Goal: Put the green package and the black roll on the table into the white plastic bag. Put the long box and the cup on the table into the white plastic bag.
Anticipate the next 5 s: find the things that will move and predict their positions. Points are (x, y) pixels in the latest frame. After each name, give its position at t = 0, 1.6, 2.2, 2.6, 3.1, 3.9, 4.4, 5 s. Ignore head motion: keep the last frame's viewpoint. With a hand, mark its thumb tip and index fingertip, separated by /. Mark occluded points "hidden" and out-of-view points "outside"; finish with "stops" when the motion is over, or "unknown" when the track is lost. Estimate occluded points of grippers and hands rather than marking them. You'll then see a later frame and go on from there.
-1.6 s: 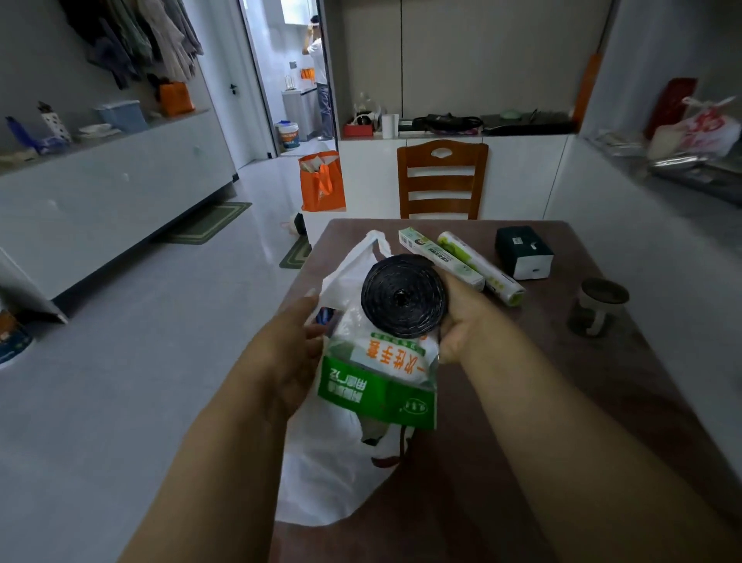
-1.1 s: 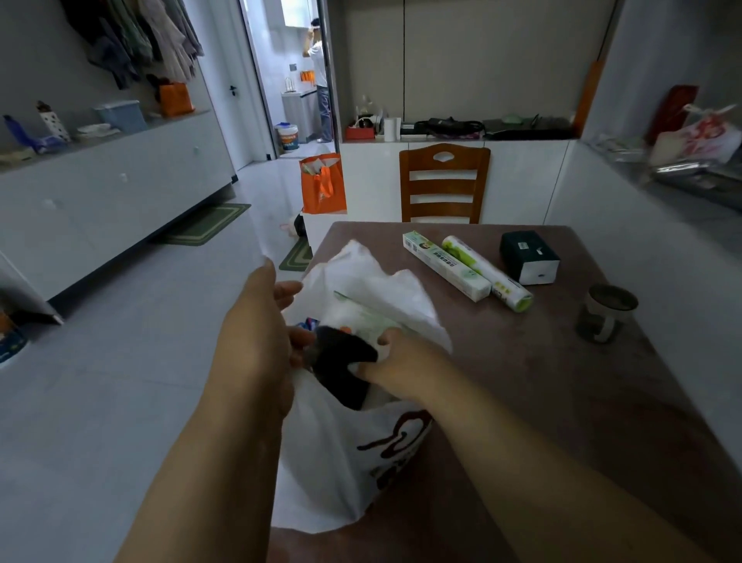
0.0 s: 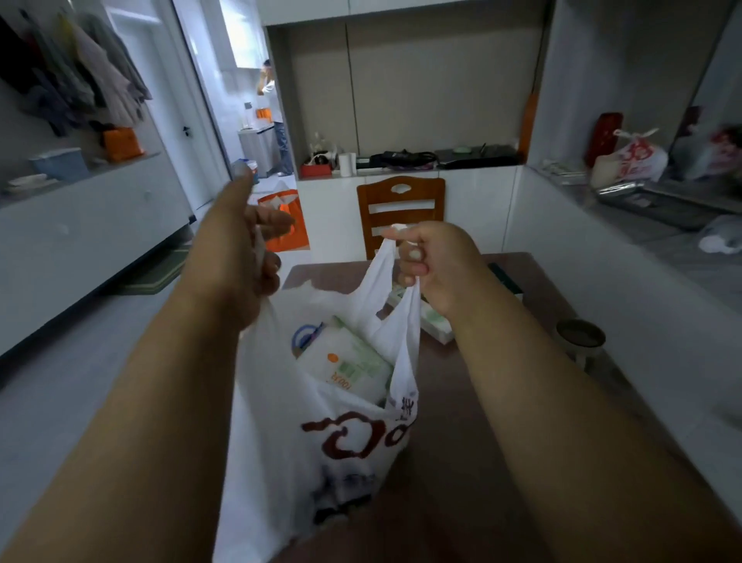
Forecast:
white plastic shopping bag: (325, 424) (434, 368) (434, 368) (434, 368) (395, 401) (401, 379) (422, 324) (422, 324)
dark green tissue pack: (506, 281) (492, 281) (471, 264) (433, 193) (393, 280) (385, 371) stops
long white and green foil box: (429, 318) (429, 318) (429, 318) (429, 318) (429, 318) (429, 318) (429, 318) (402, 306)
white and green cling film roll: (466, 314) (466, 314) (466, 314) (466, 314) (466, 314) (466, 314) (466, 314) (426, 286)
left hand: (240, 163)/(299, 208) (471, 205)/(472, 216) (458, 232)/(453, 236) (436, 157)/(399, 177) (323, 214)/(331, 237) (352, 206)/(351, 241) (395, 222)/(385, 243) (414, 275)/(408, 296)
right hand: (396, 241)/(384, 245) (493, 251)/(498, 257) (471, 270)/(483, 257) (437, 206)/(461, 161) (400, 302)/(418, 267) (410, 267)/(399, 255) (440, 245)/(448, 252) (433, 300)/(445, 296)

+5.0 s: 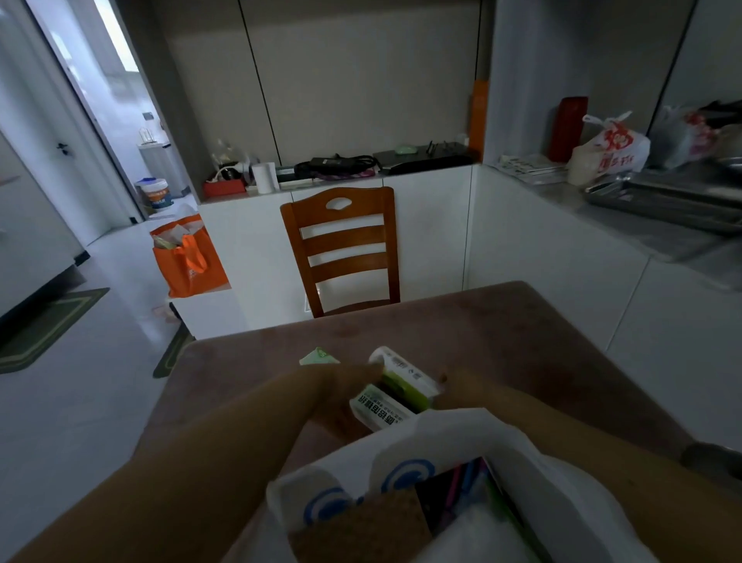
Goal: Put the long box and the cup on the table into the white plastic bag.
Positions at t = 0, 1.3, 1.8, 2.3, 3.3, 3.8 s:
white plastic shopping bag: (452, 493) (452, 493) (452, 493) outside outside outside
long white and green foil box: (369, 403) (378, 450) hidden hidden hidden hidden
left hand: (386, 366)/(380, 403) (350, 257)/(387, 291) outside unknown
right hand: (424, 405)/(438, 385) (438, 188)/(420, 229) unknown

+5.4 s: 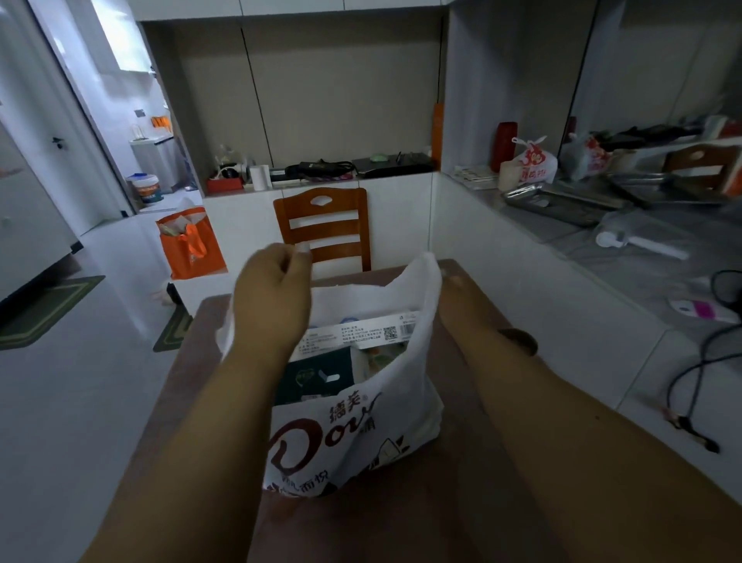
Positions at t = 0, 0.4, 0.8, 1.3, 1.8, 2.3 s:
white plastic shopping bag: (348, 406) (366, 388) (359, 394) (332, 428) (326, 422) (332, 412)
gray mug: (518, 342) (514, 345) (511, 313) (314, 314) (351, 350) (375, 362)
left hand: (293, 240)/(306, 275) (375, 292)/(386, 310) (350, 294)/(360, 312) (240, 316)/(262, 311) (266, 297)/(278, 306) (254, 283)/(258, 276)
right hand: (441, 276)/(433, 280) (494, 350)/(504, 350) (512, 302)/(518, 305) (343, 269)/(344, 285) (349, 341)/(367, 328) (411, 318)/(436, 286)

